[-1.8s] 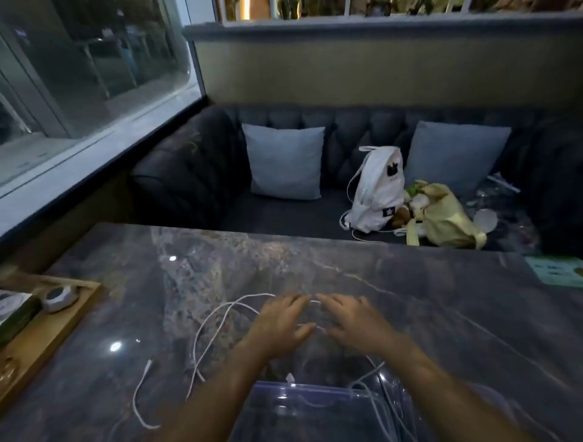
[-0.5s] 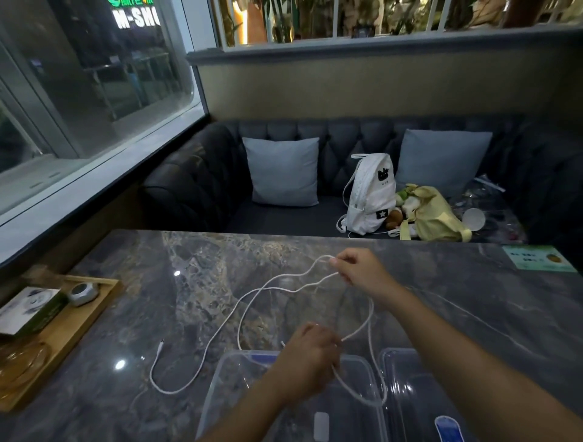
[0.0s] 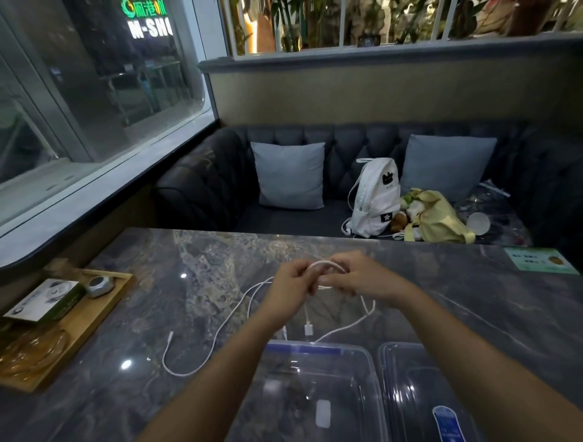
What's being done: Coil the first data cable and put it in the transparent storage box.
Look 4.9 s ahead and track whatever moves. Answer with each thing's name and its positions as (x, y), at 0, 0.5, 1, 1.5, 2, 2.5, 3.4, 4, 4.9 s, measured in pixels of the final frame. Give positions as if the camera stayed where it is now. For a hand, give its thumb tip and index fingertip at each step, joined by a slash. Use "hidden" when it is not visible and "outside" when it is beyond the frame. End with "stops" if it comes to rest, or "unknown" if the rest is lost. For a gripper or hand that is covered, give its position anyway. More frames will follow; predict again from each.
white data cable: (351, 292) (353, 275) (331, 269) (274, 352) (295, 317) (274, 310) (301, 335) (303, 334) (273, 369)
left hand: (320, 265)/(324, 280) (271, 245)/(268, 268) (188, 250)/(195, 254) (243, 283)/(260, 301) (257, 260)/(254, 299) (207, 257)/(192, 298) (287, 297)/(284, 319) (281, 284)/(263, 316) (272, 297)/(289, 318)
right hand: (318, 278)/(320, 279) (348, 253)/(351, 252) (346, 257)/(346, 258) (292, 320)/(292, 320) (333, 269)/(321, 270) (362, 274)/(357, 288) (297, 279)/(296, 288) (302, 291)/(298, 302) (283, 358)/(278, 355)

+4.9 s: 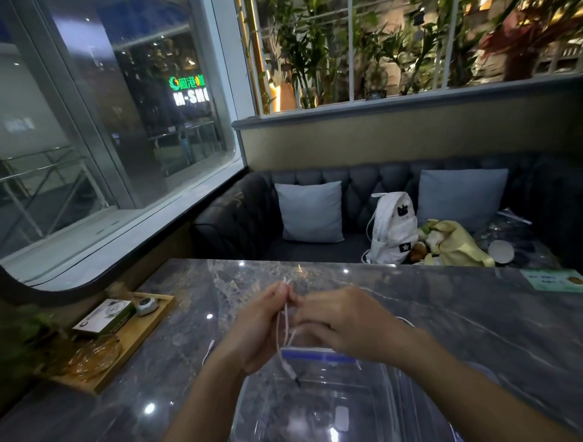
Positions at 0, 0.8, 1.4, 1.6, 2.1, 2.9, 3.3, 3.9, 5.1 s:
white data cable: (290, 324) (310, 296) (305, 302) (307, 314) (267, 304) (306, 326) (306, 331) (306, 328) (308, 332)
left hand: (290, 285)/(303, 302) (301, 282)/(295, 303) (292, 285)/(280, 302) (294, 303)/(282, 319) (243, 270)/(269, 272) (304, 307)/(310, 333) (309, 300)/(312, 327) (294, 288)/(294, 316) (293, 291)/(288, 323)
right hand: (298, 324)/(294, 324) (301, 300)/(295, 289) (324, 300)/(321, 294) (342, 267)/(342, 266) (351, 309)/(314, 296) (304, 316)/(311, 307) (306, 304)/(312, 304) (307, 303)/(305, 314) (313, 297)/(304, 305)

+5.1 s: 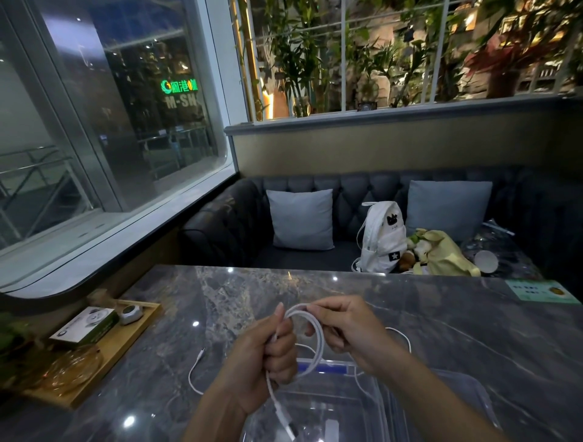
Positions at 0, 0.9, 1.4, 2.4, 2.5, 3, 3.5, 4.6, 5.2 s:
white data cable: (301, 344) (297, 317) (298, 340) (292, 346) (292, 348) (289, 358) (295, 369) (277, 373) (259, 382)
left hand: (285, 302)/(280, 335) (269, 283)/(273, 315) (281, 308)/(303, 330) (276, 312)/(274, 338) (278, 313)/(277, 339) (273, 322)/(275, 344) (282, 328)/(281, 355) (256, 353)/(255, 369) (258, 392)/(233, 385)
right hand: (306, 308)/(296, 316) (311, 297)/(310, 321) (308, 313)/(317, 334) (323, 329)/(331, 350) (322, 313)/(324, 330) (289, 351)/(303, 351) (287, 374)/(282, 358) (286, 347)/(292, 370) (269, 356)/(274, 378)

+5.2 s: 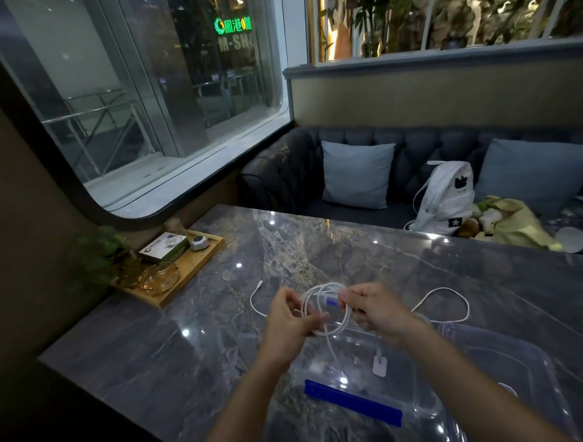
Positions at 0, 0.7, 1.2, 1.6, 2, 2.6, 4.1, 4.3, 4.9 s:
white data cable: (325, 309) (331, 312) (330, 312) (329, 305) (347, 308) (350, 320) (364, 330) (370, 333) (385, 332)
left hand: (323, 317)/(302, 307) (318, 310)/(312, 327) (305, 315)/(313, 313) (320, 315)/(324, 308) (335, 310)/(341, 301) (336, 311)/(350, 316) (344, 321)/(361, 336) (357, 324)/(376, 332) (368, 321)/(365, 323)
right hand: (335, 289)/(341, 308) (344, 298)/(348, 316) (347, 308)/(348, 316) (358, 313)/(347, 291) (356, 304)/(361, 289) (362, 327)/(360, 307) (371, 304)/(369, 306) (375, 308)/(374, 313) (382, 303)/(385, 312)

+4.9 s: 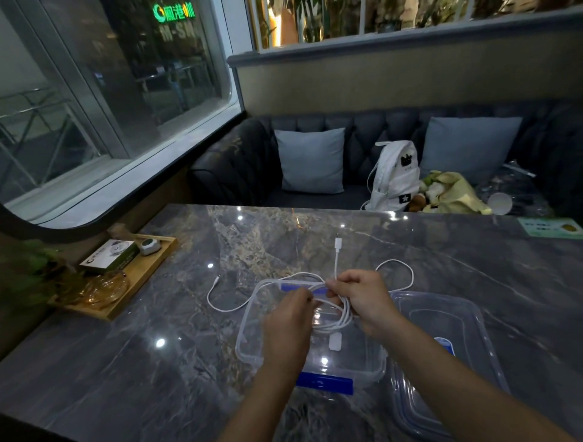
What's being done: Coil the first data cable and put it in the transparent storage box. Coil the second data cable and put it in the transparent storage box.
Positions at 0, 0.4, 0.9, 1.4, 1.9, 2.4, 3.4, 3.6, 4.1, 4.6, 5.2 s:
white data cable: (330, 308) (324, 308) (335, 312) (338, 319) (331, 318) (323, 296) (291, 314) (287, 314) (289, 320) stops
left hand: (313, 300)/(311, 303) (305, 285)/(310, 290) (332, 293)/(321, 303) (321, 290)/(331, 302) (314, 305)/(321, 310) (306, 302)/(317, 312) (284, 318)/(274, 316) (283, 320)/(271, 311) (286, 317)/(279, 315) (242, 261)/(239, 264) (227, 300)/(225, 302)
right hand: (325, 281)/(328, 289) (324, 285)/(329, 289) (328, 299)/(339, 302) (341, 304)/(349, 294) (348, 319)/(321, 296) (330, 305)/(328, 309) (296, 319)/(297, 322) (292, 318)/(290, 321) (299, 317)/(307, 311) (256, 269)/(262, 267) (254, 288)/(252, 289)

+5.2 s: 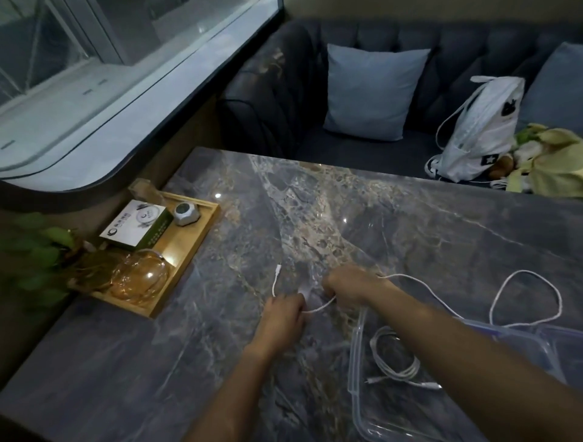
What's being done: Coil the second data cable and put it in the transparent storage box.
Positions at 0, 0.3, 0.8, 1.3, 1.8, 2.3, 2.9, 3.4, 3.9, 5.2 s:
white data cable: (396, 276) (338, 264) (371, 220) (393, 215) (395, 231) (365, 268) (387, 274) (386, 270) (401, 273) (345, 231)
left hand: (304, 308)/(300, 311) (305, 265)/(299, 281) (285, 220)/(283, 228) (260, 209)/(276, 226) (268, 220)/(272, 231) (374, 250)/(394, 273) (401, 246)/(380, 284) (404, 247)/(387, 284) (414, 255)/(411, 290) (322, 208)/(317, 239)
right hand: (339, 295)/(334, 294) (330, 271)/(334, 269) (386, 234)/(396, 223) (436, 221)/(436, 224) (455, 243)/(455, 246) (410, 280)/(416, 287) (412, 255)/(399, 254) (410, 264)/(414, 277) (452, 252)/(431, 269) (461, 245)/(461, 246)

